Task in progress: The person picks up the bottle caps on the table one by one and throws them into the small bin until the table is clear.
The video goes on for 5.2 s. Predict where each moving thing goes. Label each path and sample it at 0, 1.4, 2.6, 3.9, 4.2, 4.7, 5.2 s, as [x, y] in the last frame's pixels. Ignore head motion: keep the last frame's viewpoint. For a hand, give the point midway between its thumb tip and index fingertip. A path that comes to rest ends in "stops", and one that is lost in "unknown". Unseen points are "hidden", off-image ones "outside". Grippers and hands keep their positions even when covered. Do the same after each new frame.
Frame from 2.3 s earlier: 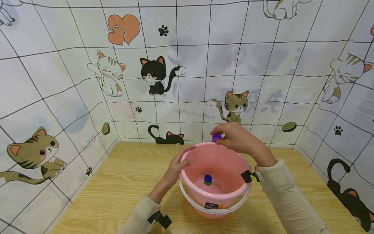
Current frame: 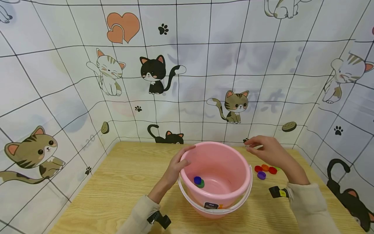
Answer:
right hand: [248, 148] [258, 166] [259, 170] [261, 173] stops

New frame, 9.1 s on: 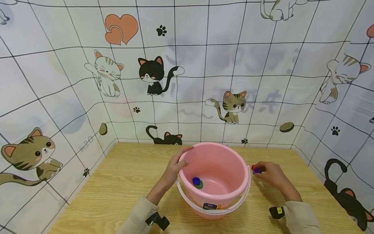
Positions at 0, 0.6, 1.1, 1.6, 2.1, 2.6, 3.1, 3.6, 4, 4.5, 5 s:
purple bottle cap: [257, 170] [257, 170] [256, 169] [256, 169] [256, 168] [256, 166] [255, 165] [256, 165] stops
right hand: [256, 172] [255, 171] [255, 171] [255, 170] [255, 169] [255, 167] [255, 167] [254, 166] stops

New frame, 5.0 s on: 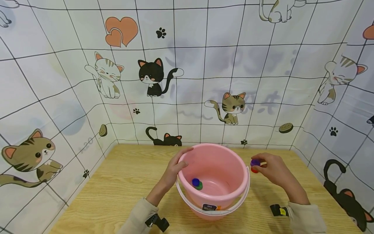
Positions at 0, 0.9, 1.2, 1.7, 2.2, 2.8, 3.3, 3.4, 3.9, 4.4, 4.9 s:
purple bottle cap: [255, 162] [256, 162] [255, 161] [255, 160] [255, 153] [252, 147] [247, 143] [246, 142] [239, 137] [233, 134] [226, 132]
right hand: [254, 164] [255, 164] [255, 163] [254, 161] [253, 155] [251, 148] [246, 144] [246, 144] [238, 138] [231, 136] [224, 134]

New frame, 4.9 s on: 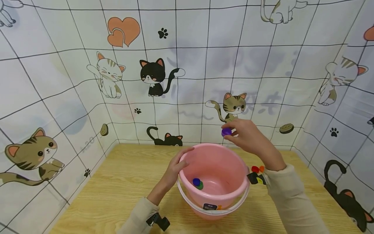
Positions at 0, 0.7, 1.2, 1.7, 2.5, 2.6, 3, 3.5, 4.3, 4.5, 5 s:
purple bottle cap: [227, 132] [218, 135] [215, 138] [212, 138] [213, 138] [213, 138] [214, 138] [214, 139] hidden hidden hidden
right hand: [225, 134] [218, 136] [214, 139] [211, 140] [212, 139] [212, 139] [212, 139] [213, 139] [213, 140] [214, 140] [221, 140]

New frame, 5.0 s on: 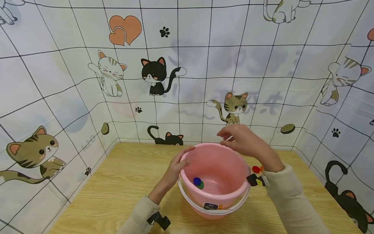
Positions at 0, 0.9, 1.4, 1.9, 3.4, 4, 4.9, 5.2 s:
right hand: [222, 140] [245, 150] [255, 155] [254, 163] [254, 169] [254, 173] [254, 178] [254, 179]

